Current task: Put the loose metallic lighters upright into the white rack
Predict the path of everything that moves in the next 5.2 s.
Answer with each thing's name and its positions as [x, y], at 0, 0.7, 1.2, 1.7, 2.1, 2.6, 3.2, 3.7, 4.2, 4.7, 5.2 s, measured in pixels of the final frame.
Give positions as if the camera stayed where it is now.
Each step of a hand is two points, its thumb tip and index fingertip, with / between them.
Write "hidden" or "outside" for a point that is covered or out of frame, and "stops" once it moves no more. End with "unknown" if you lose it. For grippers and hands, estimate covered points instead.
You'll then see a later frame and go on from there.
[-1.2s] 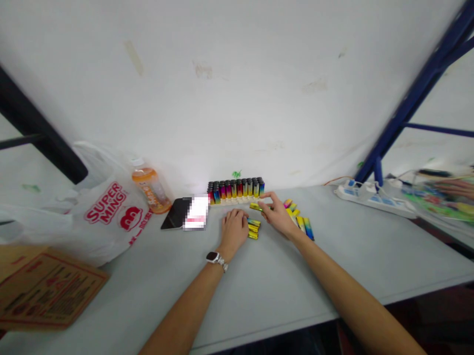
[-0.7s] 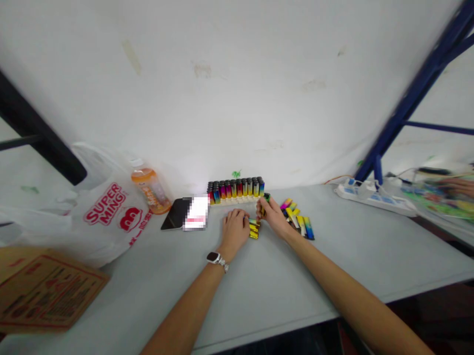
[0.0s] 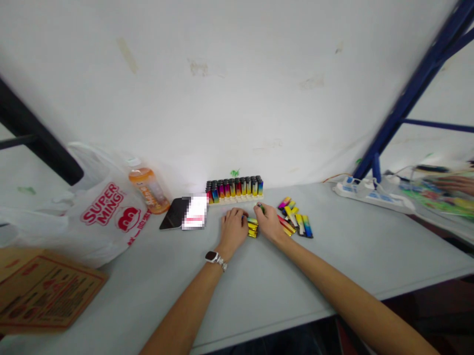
green-yellow metallic lighter: [261, 208] [261, 206] [261, 209] [257, 203] [251, 185] stops
green-yellow metallic lighter: [251, 234] [251, 234] [251, 234] [251, 234] [251, 234] [251, 234] [251, 234] [251, 234] [251, 234] [225, 228] [213, 226]
silver-gold metallic lighter: [253, 228] [253, 228] [253, 228] [253, 228] [253, 228] [253, 228] [253, 228] [253, 228] [253, 228] [230, 221] hidden
blue-yellow metallic lighter: [253, 222] [253, 222] [253, 222] [253, 222] [253, 222] [253, 222] [253, 222] [253, 222] [253, 222] [237, 215] hidden
left hand: [244, 217]/[247, 218] [243, 217]/[247, 218] [246, 218]/[247, 217] [246, 218]/[247, 217] [246, 219]/[247, 218] [246, 219]/[247, 218] [249, 217]/[250, 215] [296, 217]/[295, 206] [291, 216]/[290, 205] [264, 219]/[268, 207] [241, 214]/[244, 203]
right hand: [255, 206]/[257, 215] [255, 202]/[259, 215] [254, 206]/[257, 215] [250, 205]/[250, 205] [247, 189]/[245, 183] [250, 188]/[248, 187] [250, 192]/[249, 179] [290, 200]/[286, 197] [282, 203]/[278, 197] [256, 207]/[255, 201] [239, 202]/[237, 203]

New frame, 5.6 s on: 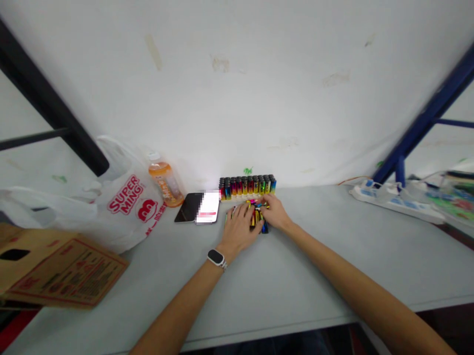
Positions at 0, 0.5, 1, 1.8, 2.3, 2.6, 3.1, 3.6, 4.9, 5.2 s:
blue-yellow metallic lighter: [264, 225] [265, 223] [260, 216] [248, 210] [245, 216] [246, 215] [247, 217] [247, 219] [240, 189] [241, 190]
left hand: [260, 220]/[256, 207] [249, 217]/[249, 204] [255, 223]/[258, 210] [256, 207]/[253, 213] [253, 211]/[251, 224] [255, 210]/[251, 224] [256, 212]/[253, 225] [244, 205]/[249, 224] [231, 199]/[239, 215] [234, 202]/[237, 213]
right hand: [263, 207]/[257, 205] [261, 218]/[269, 222] [255, 205]/[264, 215] [258, 205]/[258, 225] [256, 209]/[256, 231] [255, 210]/[256, 231] [256, 209]/[257, 230] [251, 217]/[248, 211] [241, 187]/[244, 186] [241, 187]/[244, 186]

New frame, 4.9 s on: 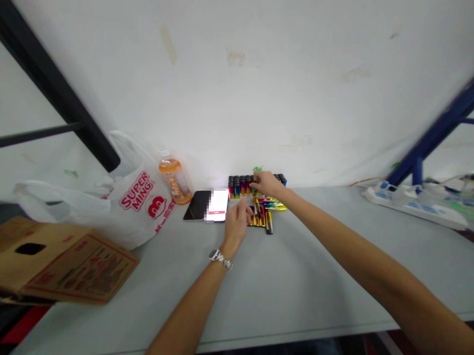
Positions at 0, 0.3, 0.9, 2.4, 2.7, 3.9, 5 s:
left hand: [244, 198]/[252, 214] [246, 201]/[249, 212] [247, 204]/[249, 214] [267, 207]/[269, 210] [265, 206]/[263, 215] [270, 210]/[261, 225] [268, 211]/[263, 227]
right hand: [252, 185]/[255, 184] [252, 186]/[255, 184] [261, 191]/[255, 178] [267, 215]/[264, 220] [270, 213]/[270, 222] [268, 215]/[272, 229] [272, 217]/[266, 207]

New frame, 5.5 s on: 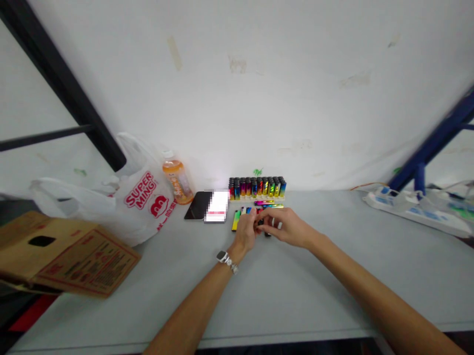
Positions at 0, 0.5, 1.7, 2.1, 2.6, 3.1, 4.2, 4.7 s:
gold metallic lighter: [258, 224] [248, 190] stops
magenta-yellow metallic lighter: [262, 203] [262, 203] [262, 203] [262, 203] [260, 204] [257, 199] [255, 217] [252, 216]
left hand: [253, 208]/[258, 231] [242, 203]/[242, 220] [249, 216]/[247, 228] [253, 214]/[250, 226] [257, 212]/[252, 227] [252, 204]/[250, 205] [265, 211]/[258, 224] [259, 212]/[258, 222]
right hand: [260, 228]/[256, 224] [249, 182]/[253, 182] [250, 189]/[250, 187] [264, 196]/[257, 190] [263, 206]/[263, 203] [257, 202]/[258, 201] [266, 212]/[267, 220] [264, 215]/[265, 221]

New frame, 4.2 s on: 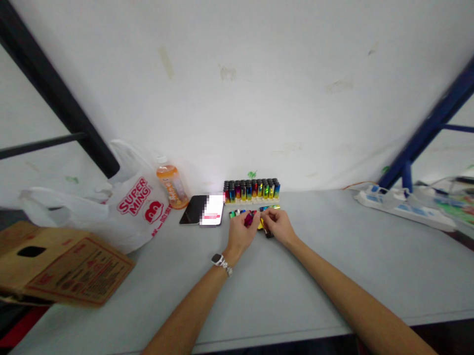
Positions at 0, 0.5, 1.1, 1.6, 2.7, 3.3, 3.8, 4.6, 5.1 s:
magenta-yellow metallic lighter: [249, 219] [246, 218] [246, 219] [248, 218] [246, 226] [237, 191] stops
left hand: [258, 213]/[253, 226] [253, 214]/[252, 224] [257, 213]/[252, 225] [254, 215]/[252, 226] [236, 208]/[252, 227] [236, 218]/[234, 226] [238, 224]/[236, 229] [240, 224]/[238, 230] [249, 220]/[245, 226]
right hand: [260, 214]/[261, 221] [259, 217]/[260, 223] [258, 216]/[260, 223] [258, 216]/[259, 223] [250, 229]/[245, 226] [237, 187]/[238, 185] [233, 190]/[236, 191] [239, 193]/[236, 189] [256, 212]/[258, 211]

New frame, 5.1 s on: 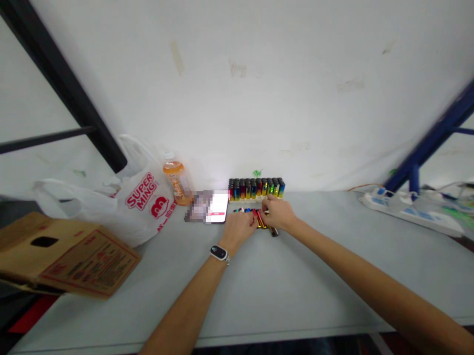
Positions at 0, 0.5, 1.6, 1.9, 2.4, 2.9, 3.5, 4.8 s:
red-gold metallic lighter: [258, 219] [260, 220] [250, 210] [253, 218] [254, 217] [252, 219] [254, 218] [265, 187]
left hand: [254, 218]/[250, 224] [256, 219]/[253, 224] [258, 206]/[258, 211] [252, 202]/[258, 225] [253, 208]/[258, 224] [247, 202]/[258, 224] [252, 208]/[258, 224] [253, 204]/[260, 215]
right hand: [261, 210]/[264, 210] [262, 215]/[268, 216] [268, 213]/[268, 221] [265, 217]/[268, 228] [266, 216]/[267, 227] [266, 215]/[266, 227] [265, 215]/[267, 227] [266, 183]/[265, 181]

